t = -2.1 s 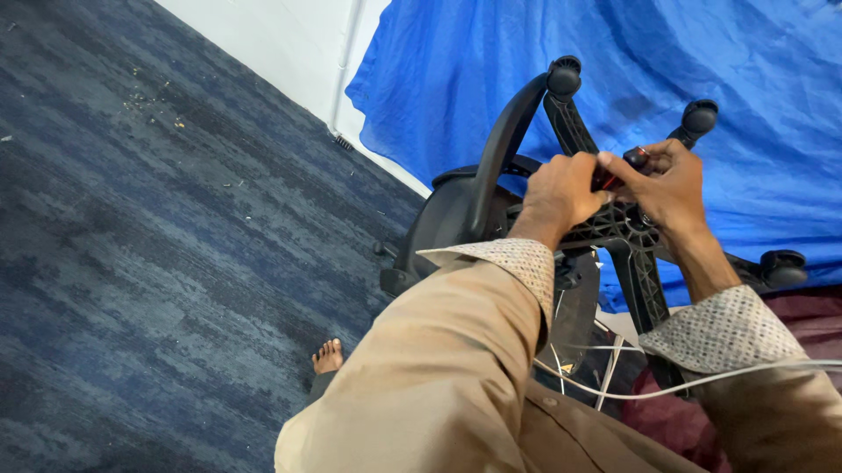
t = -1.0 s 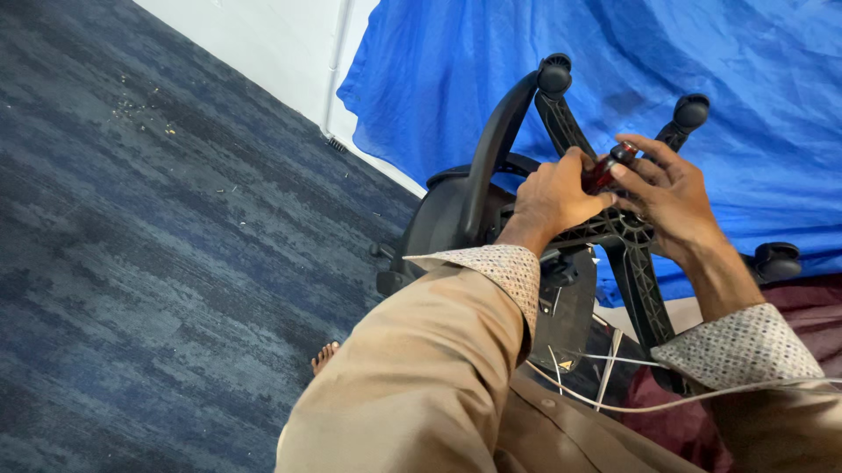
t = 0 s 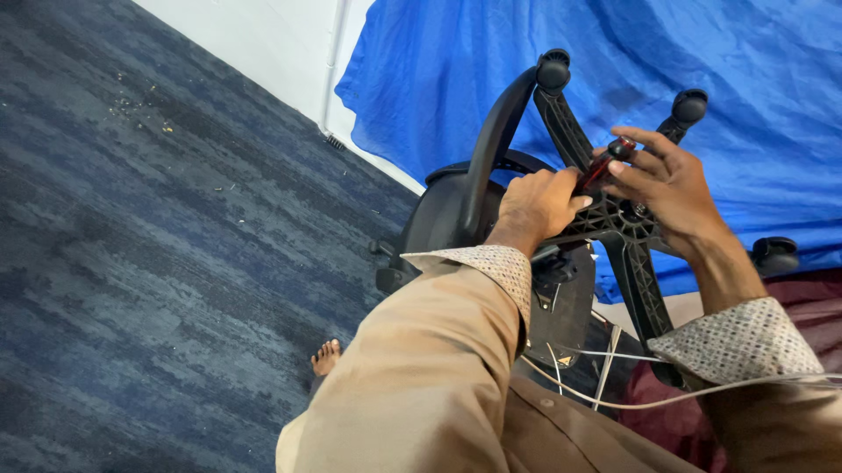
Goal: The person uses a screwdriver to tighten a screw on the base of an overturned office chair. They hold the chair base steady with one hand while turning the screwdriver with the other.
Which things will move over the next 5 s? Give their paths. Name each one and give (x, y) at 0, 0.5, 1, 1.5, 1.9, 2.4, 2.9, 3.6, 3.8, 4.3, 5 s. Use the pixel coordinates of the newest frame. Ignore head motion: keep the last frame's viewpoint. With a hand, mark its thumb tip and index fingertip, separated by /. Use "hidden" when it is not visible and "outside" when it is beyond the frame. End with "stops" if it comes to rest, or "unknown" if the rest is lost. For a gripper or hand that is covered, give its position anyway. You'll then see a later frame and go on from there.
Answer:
red and black screwdriver: (591, 175) (599, 176) (589, 177) (592, 180) (589, 174) (594, 182) (588, 178) (590, 176) (592, 181) (586, 174) (583, 160)
left hand: (589, 200)/(571, 184) (590, 199)/(577, 181) (588, 200)/(570, 185) (589, 203)/(570, 183) (590, 197)/(564, 175) (590, 206)/(568, 186) (591, 205)/(565, 185) (588, 198)/(574, 181) (587, 206)/(570, 184) (580, 198)/(570, 179) (588, 184)/(566, 164)
right hand: (617, 165)/(616, 137) (622, 164)/(621, 135) (609, 160)/(601, 137) (608, 167)/(602, 144) (585, 161)/(593, 158) (593, 162)/(600, 163) (582, 157)/(604, 146) (611, 161)/(615, 132) (609, 169)/(621, 146) (608, 166)/(608, 137) (600, 148)/(618, 122)

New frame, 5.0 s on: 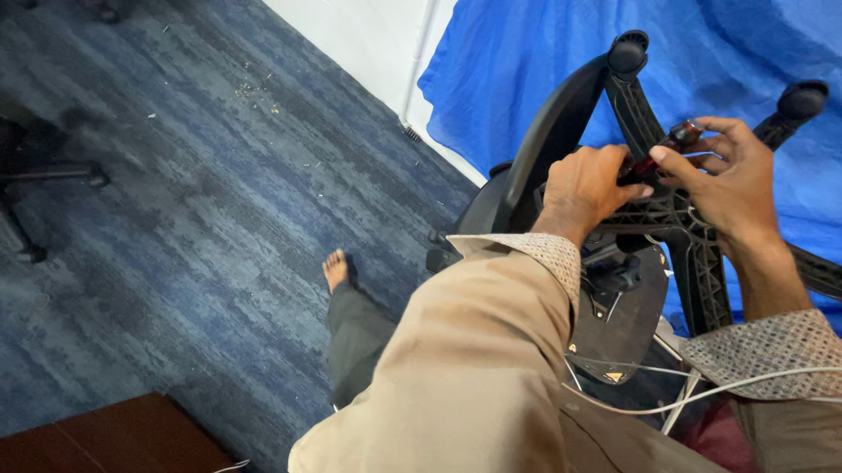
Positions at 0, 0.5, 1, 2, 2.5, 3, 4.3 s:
red and black screwdriver: (642, 167) (644, 169) (638, 186) (640, 178) (650, 174) (646, 175) (642, 189)
left hand: (646, 195)/(624, 171) (648, 200)/(630, 168) (641, 211)/(627, 180) (637, 201)/(623, 175) (645, 206)/(636, 176) (647, 203)/(636, 166) (635, 211)/(626, 189)
right hand: (661, 154)/(688, 127) (648, 173)/(662, 139) (660, 172)/(664, 149) (664, 167)/(667, 133) (673, 157)/(677, 130) (645, 146)/(661, 120) (671, 179)/(670, 151)

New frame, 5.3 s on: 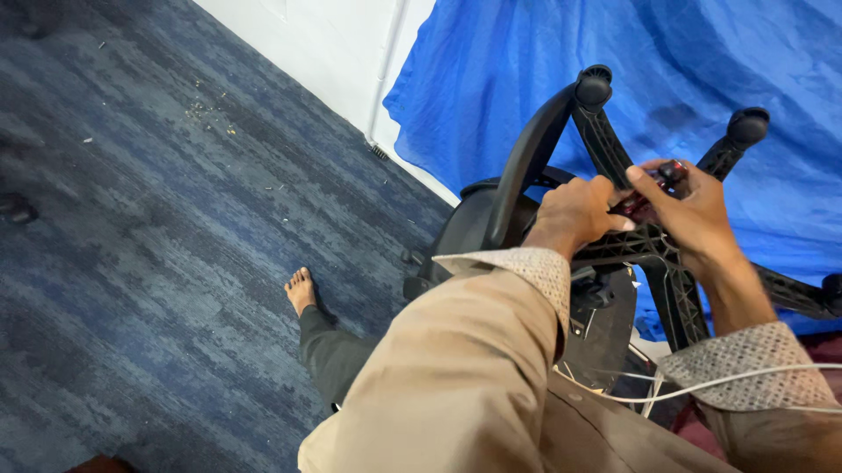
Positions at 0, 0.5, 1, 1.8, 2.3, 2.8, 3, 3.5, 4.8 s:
red and black screwdriver: (631, 202) (630, 205) (634, 202) (635, 202) (636, 200) (686, 210) (687, 199) (666, 176) (666, 180)
left hand: (630, 226)/(604, 197) (633, 234)/(606, 198) (633, 228)/(603, 200) (630, 221)/(608, 196) (638, 220)/(614, 192) (588, 234)/(588, 230) (575, 211)/(576, 206) (584, 212)/(581, 179) (599, 182)/(597, 175)
right hand: (632, 170)/(633, 169) (632, 183)/(642, 179) (639, 187)/(651, 181) (654, 175)/(653, 170) (640, 181)/(652, 178) (731, 175)/(732, 171) (732, 167)/(737, 162) (704, 149)/(715, 139) (706, 150)/(717, 138)

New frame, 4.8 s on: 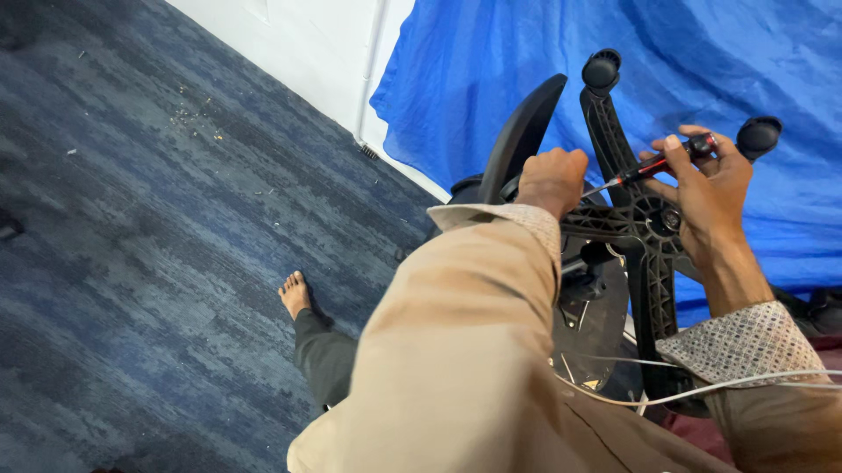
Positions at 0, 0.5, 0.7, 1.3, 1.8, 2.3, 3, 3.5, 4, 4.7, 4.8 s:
red and black screwdriver: (638, 173) (633, 175) (624, 172) (625, 167) (618, 158) (613, 159) (609, 163) stops
left hand: (578, 179)/(575, 173) (598, 151)/(594, 147) (602, 89)/(641, 109) (634, 146)/(629, 128) (620, 177)/(607, 161) (620, 182)/(606, 161) (619, 185)/(604, 160) (615, 186)/(603, 161) (611, 193)/(603, 164) (616, 197)/(600, 168) (614, 194)/(598, 170)
right hand: (673, 143)/(683, 132) (650, 150)/(668, 134) (658, 139)/(657, 121) (667, 125)/(654, 119) (632, 140)/(633, 122) (644, 140)/(636, 124) (633, 149)/(635, 128) (630, 148)/(632, 124) (634, 159)/(645, 120) (617, 155)/(629, 149) (610, 156)/(614, 160)

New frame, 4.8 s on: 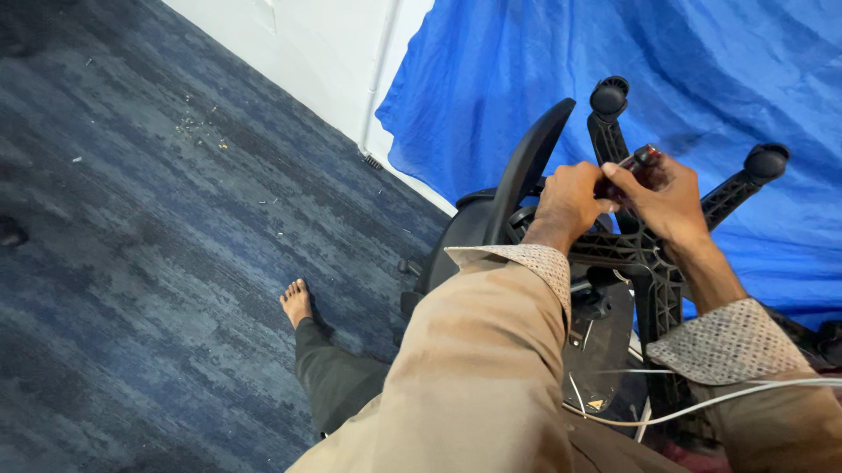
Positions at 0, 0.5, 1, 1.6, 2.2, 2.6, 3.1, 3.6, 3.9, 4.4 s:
right hand: (613, 171)/(616, 174) (612, 164)/(634, 158) (618, 168)/(630, 170) (617, 161)/(637, 159) (618, 158)/(632, 163) (636, 171)/(645, 152) (645, 174)/(644, 154) (644, 170)/(646, 137) (626, 158)/(630, 157) (634, 160)/(642, 157)

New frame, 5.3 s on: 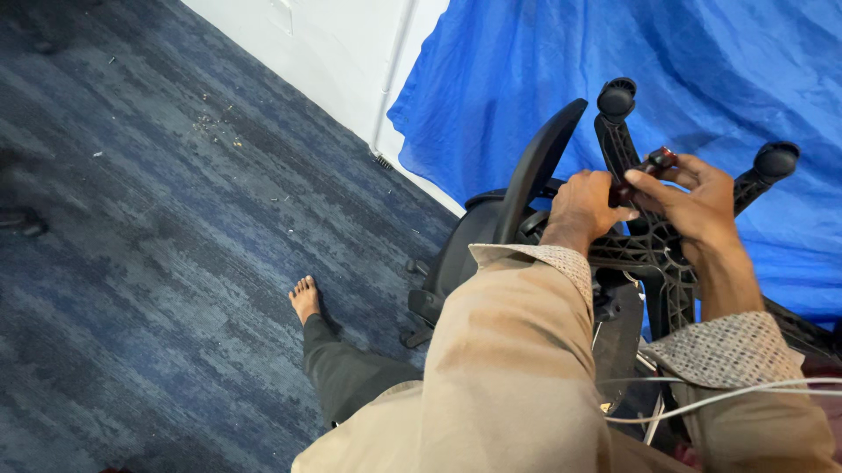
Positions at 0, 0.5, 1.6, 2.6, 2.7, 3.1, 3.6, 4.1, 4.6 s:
red and black screwdriver: (628, 188) (628, 185) (626, 178) (622, 196) (626, 196) (639, 199) (638, 203) (630, 188) (623, 194)
left hand: (631, 215)/(610, 193) (629, 210)/(614, 187) (622, 206)/(605, 185) (623, 218)/(603, 203) (628, 223)/(608, 210) (629, 222)/(618, 212) (624, 220)/(619, 204) (629, 211)/(614, 196) (631, 217)/(610, 203)
right hand: (636, 174)/(648, 160) (645, 172)/(647, 156) (647, 164)/(654, 147) (636, 183)/(642, 160) (636, 183)/(644, 165) (645, 182)/(657, 169) (645, 183)/(664, 183) (627, 165)/(657, 164) (626, 177)/(653, 169)

